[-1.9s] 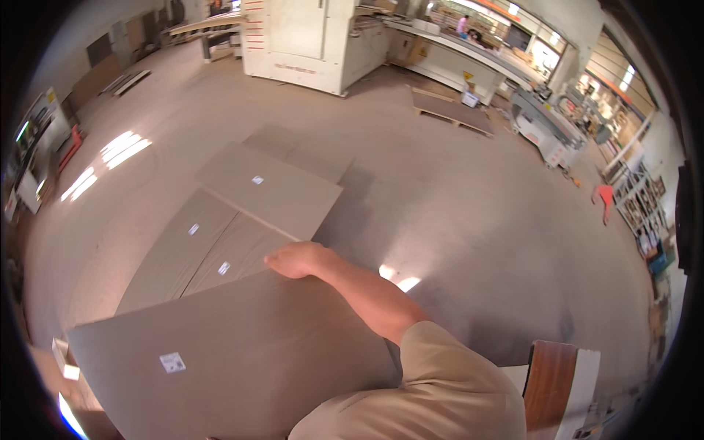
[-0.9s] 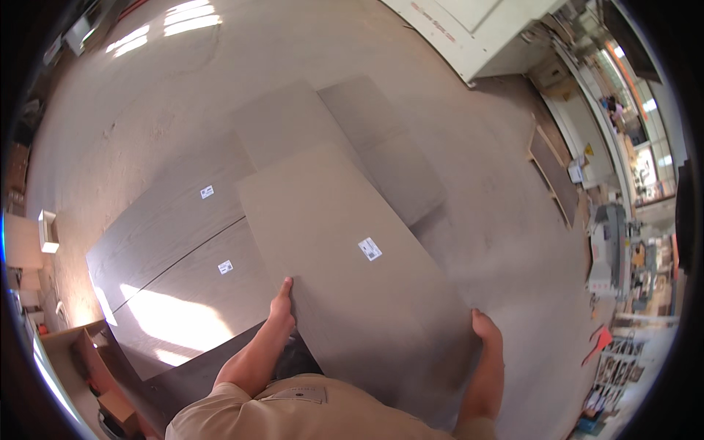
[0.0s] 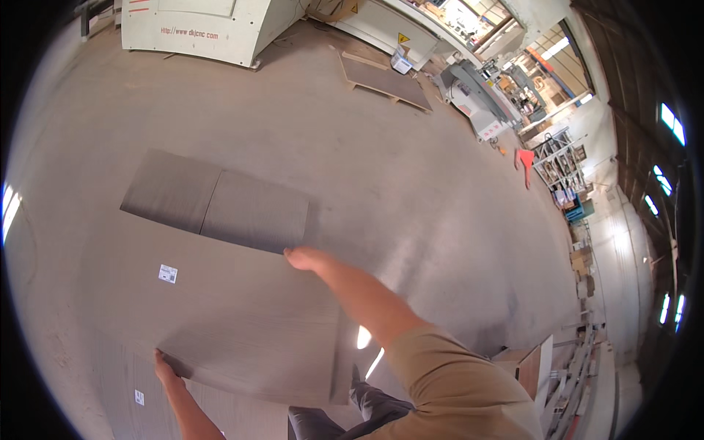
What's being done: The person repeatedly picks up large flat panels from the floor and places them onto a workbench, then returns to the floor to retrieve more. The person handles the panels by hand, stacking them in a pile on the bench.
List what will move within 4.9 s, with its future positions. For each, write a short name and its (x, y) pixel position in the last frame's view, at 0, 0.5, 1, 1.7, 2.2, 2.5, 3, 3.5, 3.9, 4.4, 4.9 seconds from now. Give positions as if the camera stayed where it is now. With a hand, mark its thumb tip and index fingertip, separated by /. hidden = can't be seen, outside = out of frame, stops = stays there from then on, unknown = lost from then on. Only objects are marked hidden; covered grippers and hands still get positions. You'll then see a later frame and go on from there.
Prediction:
grey-brown wood panel with label: (215, 308) (190, 299) (187, 294) (202, 279) (205, 279) (214, 291) (216, 293) (195, 293) (208, 305) stops
left hand: (154, 349)/(165, 348) (223, 367)/(227, 372) (224, 365)/(227, 371) (274, 380)/(278, 370) (270, 365)/(276, 357) (269, 356)/(274, 356) (279, 352)/(279, 356) (275, 343)/(274, 350) (298, 384)/(300, 380) outside outside
right hand: (288, 251)/(294, 255) (310, 298)/(312, 286) (306, 277)/(306, 261) (300, 250)/(305, 257) (296, 241)/(298, 249) (283, 231)/(287, 234) (295, 234)/(298, 236) (284, 232)/(290, 231) (312, 236)/(309, 226) outside outside

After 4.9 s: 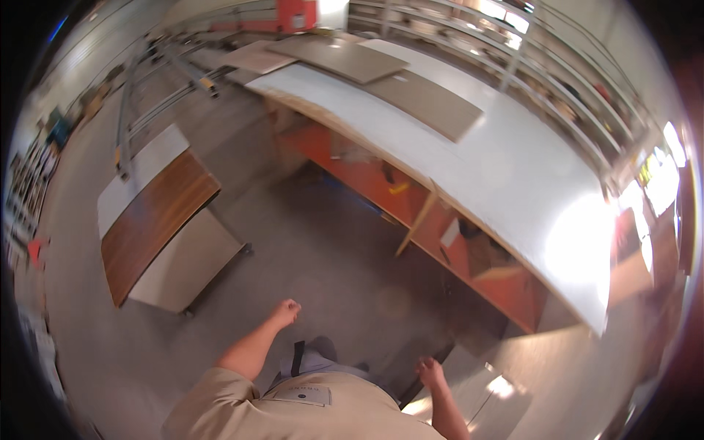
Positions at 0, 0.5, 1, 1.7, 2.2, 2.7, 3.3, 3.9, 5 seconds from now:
grey-brown wood panel with label: (336, 56) (336, 56) (325, 56) (347, 63) (394, 93) (382, 89) (376, 103) (384, 99) (392, 283)
left hand: (300, 305)/(298, 311) (287, 278)/(285, 285) (286, 264)/(290, 275) (296, 195)/(296, 202) (309, 110)/(308, 109) (346, 90)/(343, 81) (338, 95)/(332, 95) (356, 90)/(345, 81) (307, 175)/(315, 186)
right hand: (421, 365)/(420, 361) (392, 170)/(386, 164) (350, 73)/(351, 69) (402, 109)/(397, 102) (468, 146)/(468, 137) (489, 154)/(501, 161) (426, 84)/(430, 84) (446, 110)/(454, 115) (338, 359)/(314, 373)

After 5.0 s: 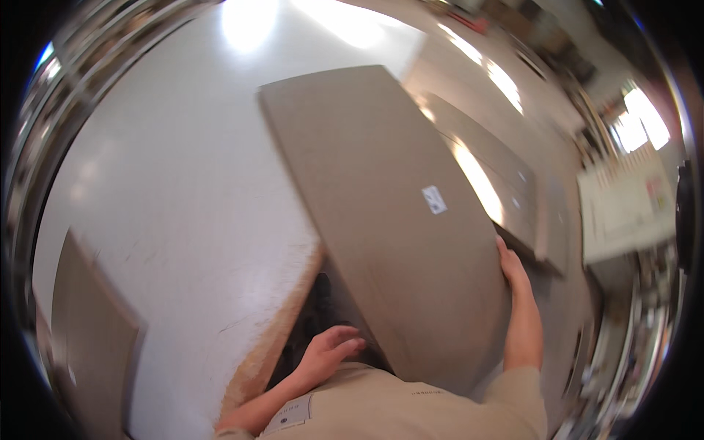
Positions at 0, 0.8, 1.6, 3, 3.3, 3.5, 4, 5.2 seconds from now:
grey-brown wood panel with label: (396, 220) (484, 256) (545, 267) (547, 216) (540, 213) (540, 213) (540, 213) hidden
left hand: (355, 345)/(356, 330) (447, 248)/(438, 249) (533, 233)/(528, 239) (538, 199)/(529, 195) (502, 222)/(497, 220) (497, 220)/(493, 217) (570, 241)/(569, 242) (457, 334)/(458, 331)
right hand: (500, 237)/(498, 253) (540, 254)/(530, 267) (570, 294)/(565, 305) (563, 250)/(562, 256) (512, 303)/(508, 308) (509, 307)/(505, 312) (587, 283)/(584, 283) (388, 193)/(391, 196)

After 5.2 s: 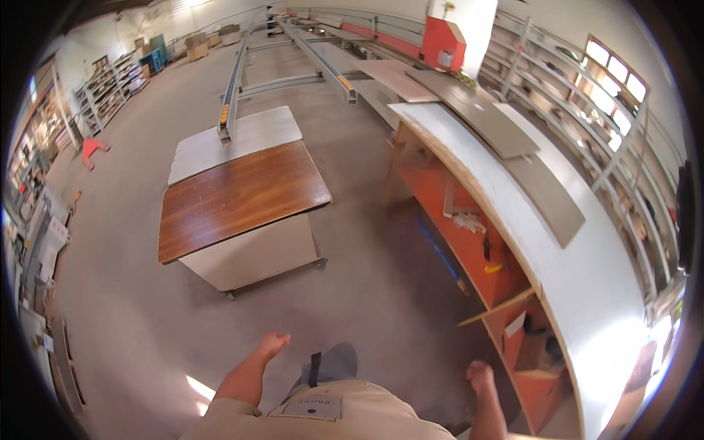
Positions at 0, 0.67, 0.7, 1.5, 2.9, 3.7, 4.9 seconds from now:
grey-brown wood panel with label: (475, 110) (473, 101) (475, 100) (494, 120) (509, 139) (553, 301) (525, 115)
grey-brown wood panel with label: hidden hidden hidden (422, 48) (422, 48) (422, 48) (443, 78)
left hand: (288, 339)/(286, 344) (337, 241)/(332, 245) (341, 238)/(336, 242) (431, 150)/(427, 138) (484, 149)/(471, 140) (533, 202)/(539, 201) (453, 135)/(454, 140)
right hand: (473, 363)/(468, 365) (492, 163)/(495, 154) (491, 156)/(495, 148) (516, 177)/(523, 169) (560, 220)/(562, 223) (567, 343)/(566, 355) (506, 132)/(512, 139)

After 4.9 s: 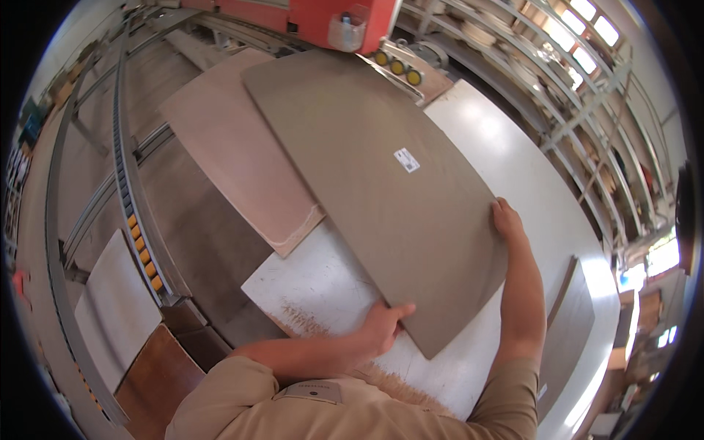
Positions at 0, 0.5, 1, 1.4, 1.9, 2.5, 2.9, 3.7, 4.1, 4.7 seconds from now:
grey-brown wood panel with label: (567, 335) (567, 335) (567, 335) (567, 335) (590, 315) hidden hidden hidden hidden hidden
grey-brown wood panel with label: (380, 187) (483, 309) (554, 419) (531, 427) (551, 394) (547, 381) (551, 423) (506, 422) (532, 372) (540, 376)
left hand: (409, 305)/(409, 294) (365, 282)/(378, 273) (498, 369)/(503, 358) (515, 395)/(516, 388) (495, 397)/(507, 370) (490, 404)/(500, 378) (510, 353)/(514, 333) (505, 358)/(505, 354) (317, 223)/(324, 221) (335, 179)/(347, 185)
right hand: (496, 202)/(501, 203) (542, 282)/(534, 294) outside outside (527, 431)/(523, 433) (536, 423)/(528, 428) (528, 419)/(520, 421) outside (530, 422)/(540, 419) (467, 325)/(478, 314)

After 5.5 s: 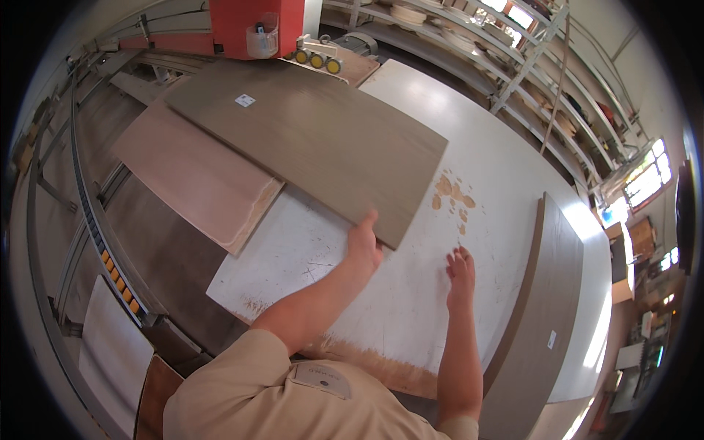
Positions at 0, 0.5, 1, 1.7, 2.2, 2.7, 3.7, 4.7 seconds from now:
grey-brown wood panel with label: (313, 143) (373, 214) (482, 333) (514, 394) (537, 377) (553, 409) (545, 398) (545, 381)
left hand: (373, 211)/(370, 208) (292, 212)/(308, 205) (370, 257)/(386, 246) (504, 343)/(504, 324) (515, 322)/(511, 293) (512, 326)/(514, 305) (455, 412)/(458, 383) (446, 425)/(438, 404)
right hand: (457, 257)/(457, 249) (473, 314)/(477, 301) outside outside outside (539, 420)/(541, 416) (522, 429)/(519, 419) (519, 433)/(507, 428)

